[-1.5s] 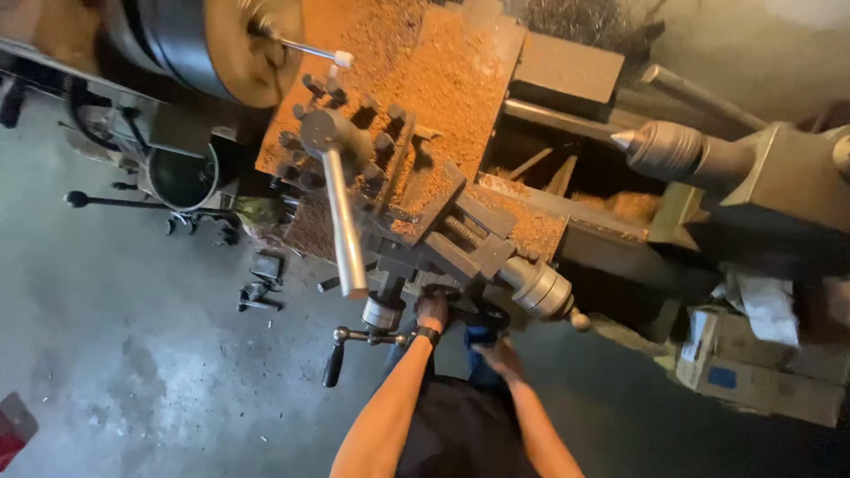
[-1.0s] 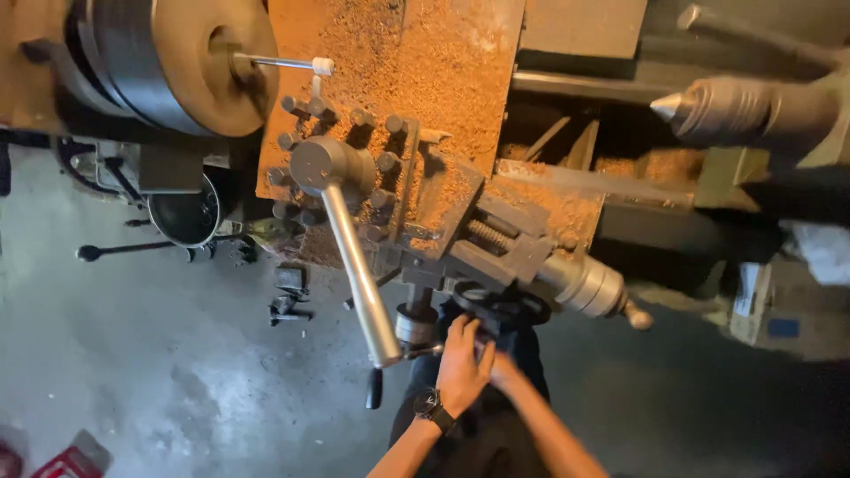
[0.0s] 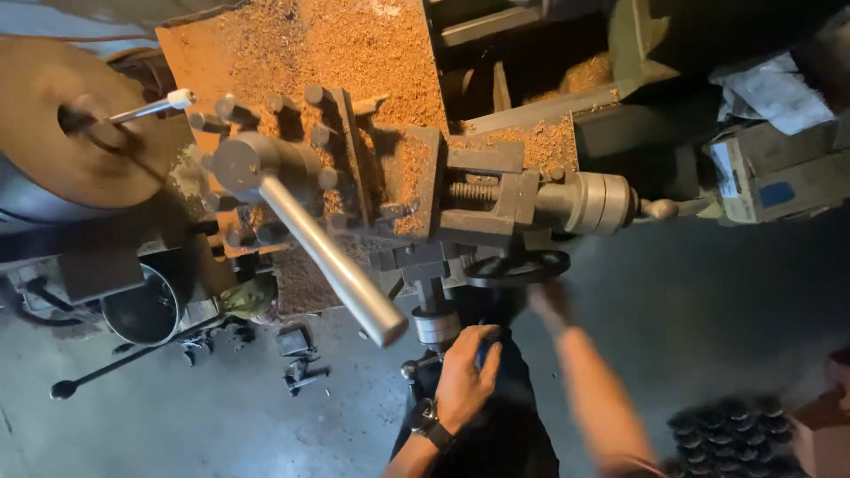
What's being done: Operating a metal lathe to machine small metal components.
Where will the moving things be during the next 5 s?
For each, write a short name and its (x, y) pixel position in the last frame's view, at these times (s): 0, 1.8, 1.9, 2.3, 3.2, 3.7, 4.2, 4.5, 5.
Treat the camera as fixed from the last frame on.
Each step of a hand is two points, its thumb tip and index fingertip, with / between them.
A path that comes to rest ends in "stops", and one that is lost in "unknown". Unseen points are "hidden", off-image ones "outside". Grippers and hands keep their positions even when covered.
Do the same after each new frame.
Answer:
small metal bearing cage ring: hidden hidden hidden hidden (97, 286) (210, 100) (173, 100) (173, 98) (155, 96)
left hand: (498, 347)/(495, 328) (69, 442)/(61, 418) outside outside (65, 311)/(42, 261) (164, 138)/(71, 84) (159, 116)/(144, 81) (147, 104)/(142, 76) (137, 100)/(137, 73)
right hand: (501, 290)/(507, 280) (447, 294)/(432, 294) (407, 289)/(395, 291) (208, 347)/(207, 342) (131, 294)/(142, 266) (204, 111)/(221, 103) (173, 108)/(188, 99) (184, 102)/(197, 100) (156, 103)/(166, 100)

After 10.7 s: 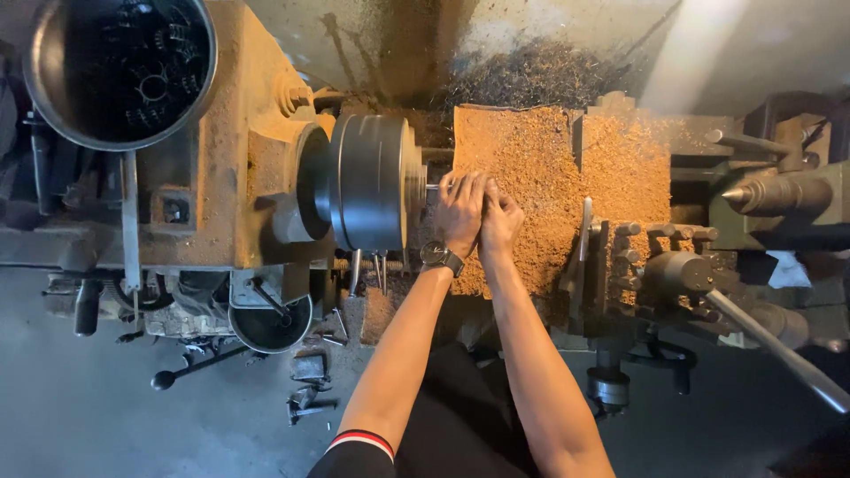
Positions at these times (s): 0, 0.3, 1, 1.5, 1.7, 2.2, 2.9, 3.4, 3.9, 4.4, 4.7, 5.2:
small metal bearing cage ring: (489, 186) (490, 207) (496, 288) (290, 337) hidden hidden hidden hidden hidden hidden hidden hidden
small metal bearing cage ring: hidden hidden hidden hidden hidden hidden (271, 179) (477, 288) (511, 201) (493, 189) stops
left hand: (478, 189)/(485, 170) (490, 249)/(493, 223) (485, 295)/(487, 282) (304, 332)/(300, 332) (270, 342)/(264, 337) (84, 103)/(75, 83) (277, 192)/(270, 161) (473, 302)/(458, 261) (496, 223)/(485, 183) (484, 191)/(491, 173) stops
right hand: (492, 183)/(480, 190) (515, 203)/(510, 207) (489, 300)/(500, 274) (371, 375)/(361, 342) (363, 369)/(354, 340) (382, 312)/(378, 292) (465, 286)/(460, 271) (503, 288)/(490, 273) (521, 203)/(515, 197) (493, 193)/(490, 185) stops

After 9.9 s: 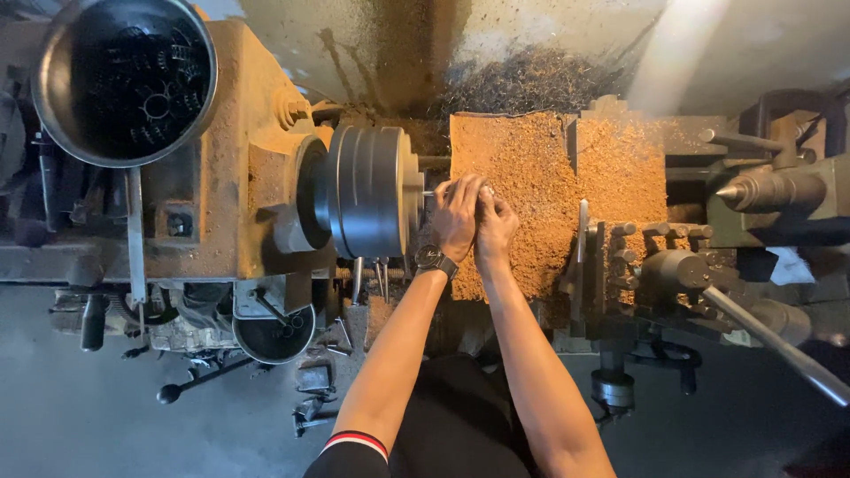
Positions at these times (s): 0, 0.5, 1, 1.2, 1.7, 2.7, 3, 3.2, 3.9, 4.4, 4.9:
small metal bearing cage ring: (485, 189) (485, 188) (487, 193) (486, 188) (515, 237) (509, 230) (503, 196) (490, 191) stops
left hand: (475, 194)/(481, 176) (478, 192)/(482, 175) (478, 193)/(484, 178) (479, 191)/(482, 175) (486, 259)/(489, 249) (477, 249)/(481, 239) (489, 221)/(481, 190) (488, 209)/(481, 175) (480, 194)/(484, 178) stops
right hand: (487, 191)/(478, 194) (485, 190)/(474, 197) (487, 191)/(477, 191) (489, 188)/(479, 193) (505, 245)/(518, 225) (516, 231)/(517, 216) (511, 199)/(508, 191) (494, 195)/(494, 187) (487, 194)/(480, 189) stops

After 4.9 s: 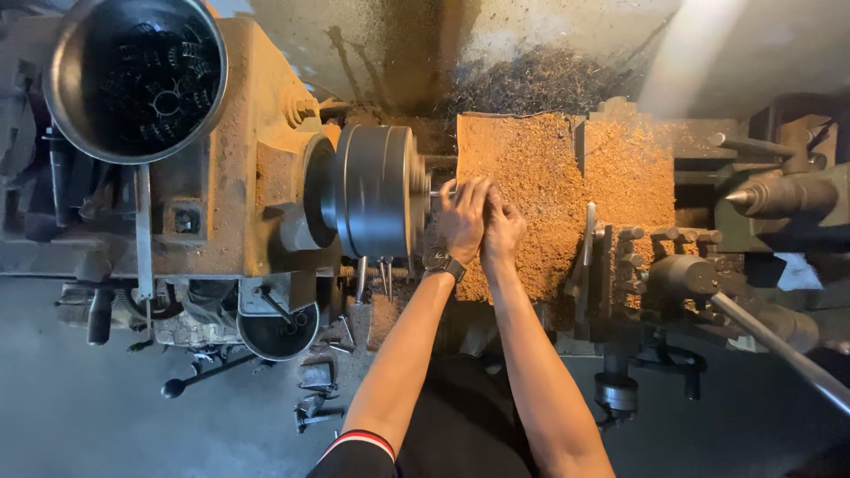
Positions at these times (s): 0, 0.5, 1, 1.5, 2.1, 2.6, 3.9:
small metal bearing cage ring: (493, 189) (493, 190) (491, 195) (493, 194) (492, 193) (492, 194) (445, 308)
left hand: (485, 194)/(491, 177) (487, 195)/(491, 180) (485, 197)/(490, 181) (483, 197)/(488, 179) (483, 198)/(489, 181) (483, 196)/(489, 179) (441, 316)/(443, 311)
right hand: (495, 193)/(485, 196) (497, 195)/(489, 194) (493, 196)/(485, 192) (493, 195)/(484, 196) (496, 196)/(486, 195) (495, 194)/(488, 192) (450, 332)/(444, 299)

